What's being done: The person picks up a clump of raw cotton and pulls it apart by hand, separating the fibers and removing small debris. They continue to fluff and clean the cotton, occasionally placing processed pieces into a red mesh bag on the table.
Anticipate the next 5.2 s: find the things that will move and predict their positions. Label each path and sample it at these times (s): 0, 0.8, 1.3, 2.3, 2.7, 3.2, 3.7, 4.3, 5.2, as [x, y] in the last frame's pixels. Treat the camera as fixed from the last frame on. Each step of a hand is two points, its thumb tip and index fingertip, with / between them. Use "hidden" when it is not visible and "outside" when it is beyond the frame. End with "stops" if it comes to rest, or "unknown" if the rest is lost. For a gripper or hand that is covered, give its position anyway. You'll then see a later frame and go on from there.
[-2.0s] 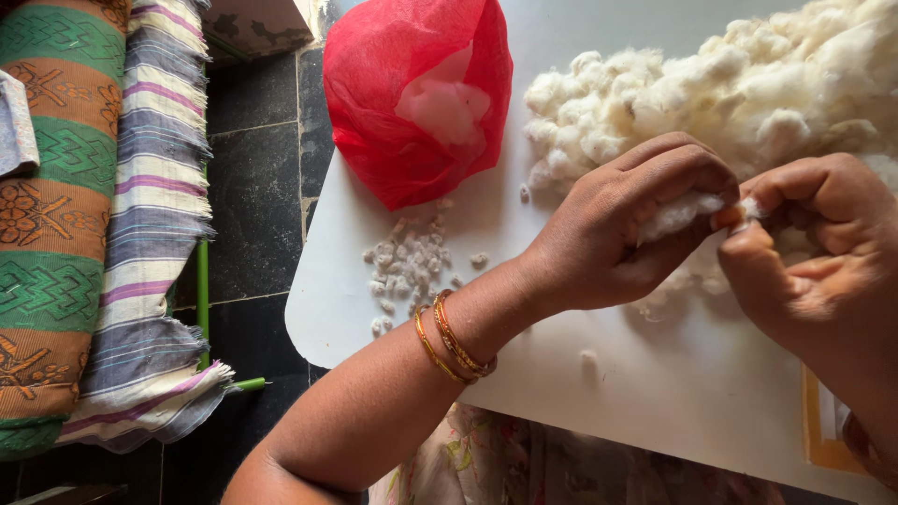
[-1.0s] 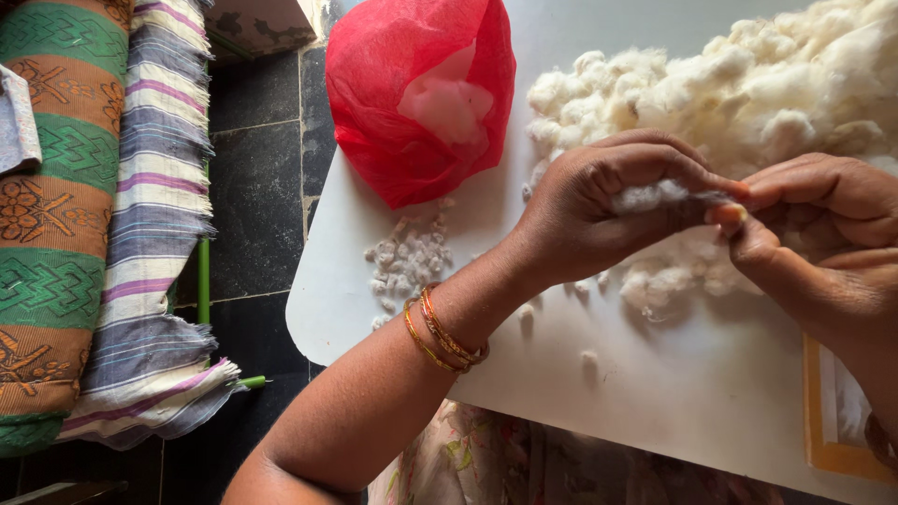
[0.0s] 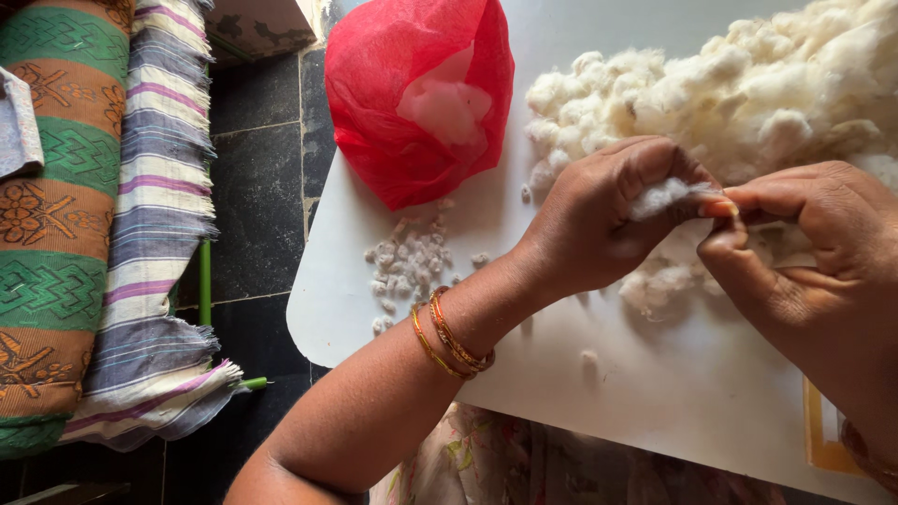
small clump of raw cotton: [668, 198] [662, 185] [661, 204] [582, 123] [597, 127] [656, 163] [662, 149] stops
left hand: [714, 213]/[695, 192] [694, 215]/[690, 176] [698, 217]/[699, 195] [616, 101]/[624, 96] [600, 99]/[618, 87] [675, 157]/[682, 125] [683, 187]/[680, 127] [677, 182]/[670, 163] [673, 177]/[677, 164]
right hand: [707, 237]/[734, 199] [731, 218]/[744, 194] [724, 213]/[744, 194] [833, 215]/[819, 207] [660, 302]/[647, 277] [697, 210]/[722, 173] [763, 184]/[772, 165] [714, 219]/[748, 187] [769, 178]/[773, 175]

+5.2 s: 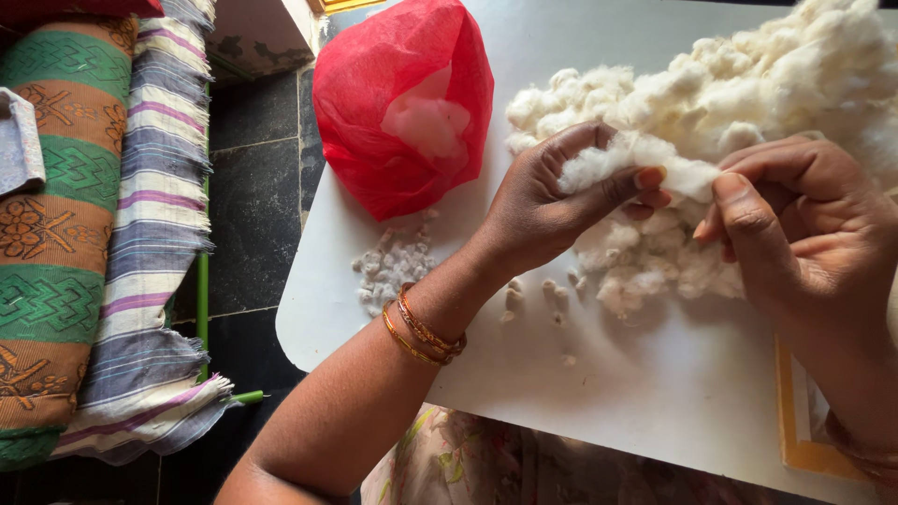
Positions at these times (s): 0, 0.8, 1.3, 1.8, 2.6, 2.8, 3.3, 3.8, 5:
left hand: [641, 183]/[646, 170] [650, 190]/[658, 179] [648, 194]/[652, 179] [653, 192]/[652, 179] [652, 201]/[644, 177] [653, 191]/[656, 179] [653, 185]/[652, 183] [652, 195]/[653, 172] [648, 175]/[657, 178]
right hand: [728, 182]/[732, 178] [712, 183]/[720, 168] [695, 209]/[715, 177] [711, 186]/[725, 184] [692, 197]/[690, 177] [699, 198]/[699, 184] [706, 196]/[703, 178] [691, 208]/[685, 181] [714, 204]/[701, 191]

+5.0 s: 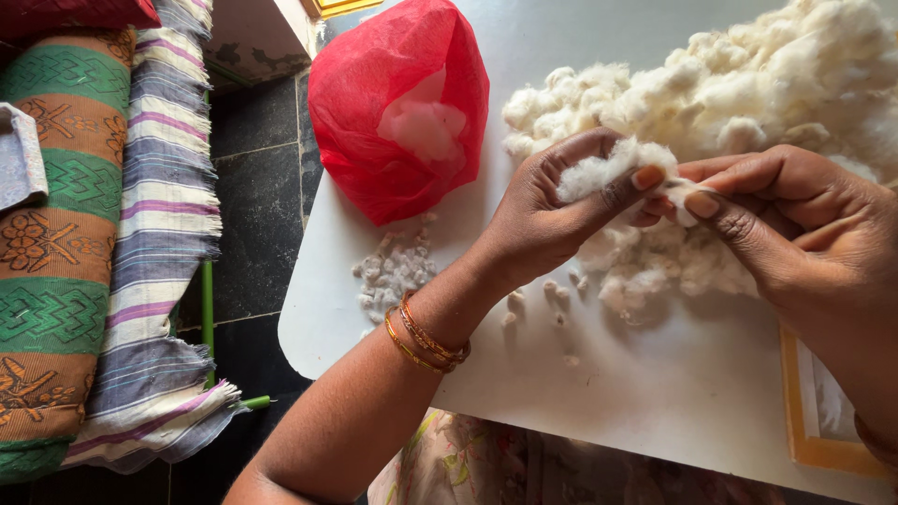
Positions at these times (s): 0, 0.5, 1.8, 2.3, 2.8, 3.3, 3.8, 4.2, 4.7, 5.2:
small clump of raw cotton: [622, 167] [616, 160] [620, 169] [615, 162] [632, 176] [634, 187] [647, 205] [653, 215] [631, 177] [628, 182]
left hand: [643, 178]/[653, 180] [631, 169]/[646, 169] [642, 188]/[657, 182] [628, 174]/[623, 130] [646, 198]/[644, 153] [662, 212]/[670, 192] [668, 227]/[670, 188] [678, 238]/[671, 196] [661, 198]/[638, 176] [658, 204]/[654, 170]
right hand: [710, 206]/[697, 193] [706, 205]/[690, 190] [691, 209]/[683, 190] [688, 213]/[683, 198] [677, 224]/[723, 189] [690, 222]/[707, 196] [707, 218]/[717, 211] [703, 207]/[720, 211] [695, 222]/[702, 182] [684, 212]/[689, 180]

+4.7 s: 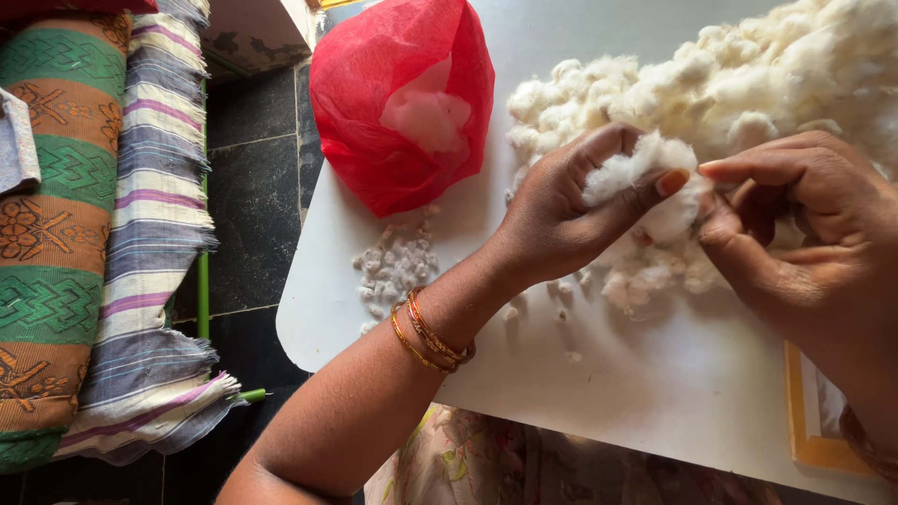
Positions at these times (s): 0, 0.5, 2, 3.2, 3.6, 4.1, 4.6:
small clump of raw cotton: [643, 171] [639, 176] [627, 147] [641, 169] [636, 164] [634, 156] [634, 155]
left hand: [674, 193]/[649, 171] [668, 199]/[665, 164] [616, 126]/[651, 106] [665, 199]/[676, 168] [650, 192]/[663, 154] [650, 182]/[653, 162] [646, 181]/[655, 148]
right hand: [707, 218]/[715, 177] [696, 207]/[702, 175] [678, 210]/[679, 180] [692, 214]/[693, 164] [708, 197]/[715, 179] [721, 184]/[719, 180] [714, 206]/[729, 147]

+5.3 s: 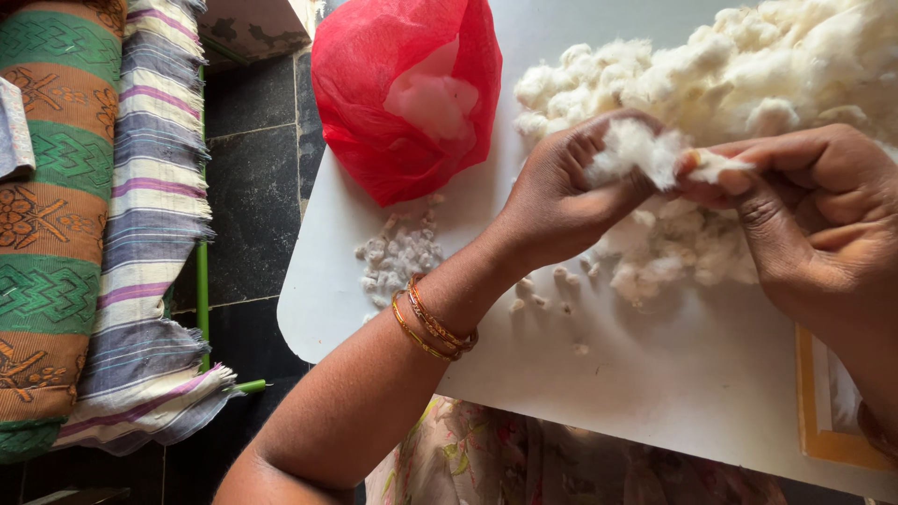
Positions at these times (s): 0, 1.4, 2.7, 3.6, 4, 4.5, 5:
left hand: [662, 175]/[667, 153] [653, 157]/[665, 137] [671, 191]/[687, 169] [674, 189]/[682, 156] [669, 182]/[682, 168] [678, 192]/[696, 182] [659, 171]/[672, 140]
right hand: [737, 178]/[729, 168] [660, 240]/[700, 186] [730, 169]/[741, 162] [709, 190]/[720, 177] [708, 203]/[717, 189] [713, 217]/[741, 187] [704, 214]/[730, 199]

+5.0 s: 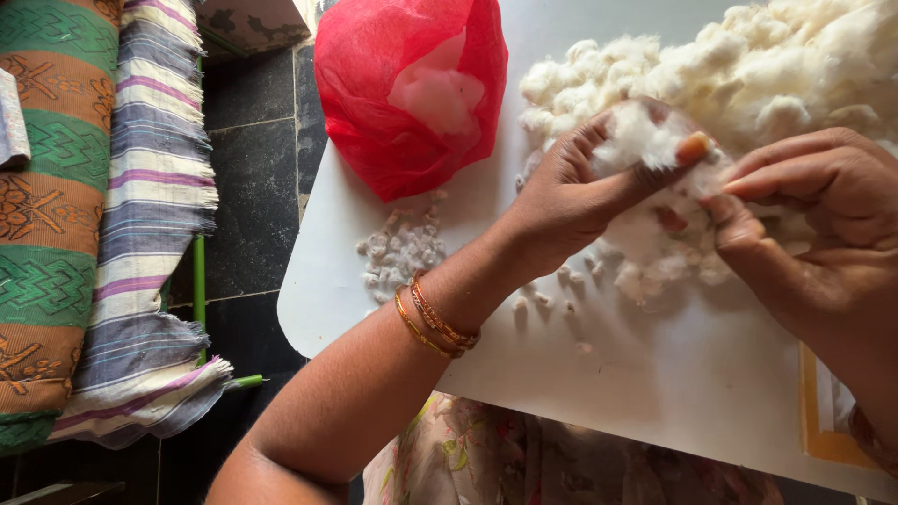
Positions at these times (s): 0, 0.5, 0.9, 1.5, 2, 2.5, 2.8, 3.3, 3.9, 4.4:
small clump of raw cotton: [648, 144] [646, 148] [656, 157] [684, 177] [678, 176] [664, 166] [665, 170] [667, 174] [687, 193] [680, 196]
left hand: [667, 169]/[680, 137] [675, 171]/[689, 150] [688, 185]/[701, 165] [703, 205]/[708, 187] [698, 203]/[717, 186] [700, 195]/[706, 173] [677, 193]/[700, 163] [690, 192]/[695, 183] [688, 226]/[700, 184] [684, 224]/[704, 207]
right hand: [713, 213]/[740, 197] [698, 222]/[719, 198] [725, 193]/[736, 170] [714, 195]/[743, 184] [736, 212]/[746, 196] [725, 201]/[743, 181] [719, 203]/[743, 180] [704, 209]/[728, 191] [719, 210]/[748, 215] [701, 227]/[733, 221]

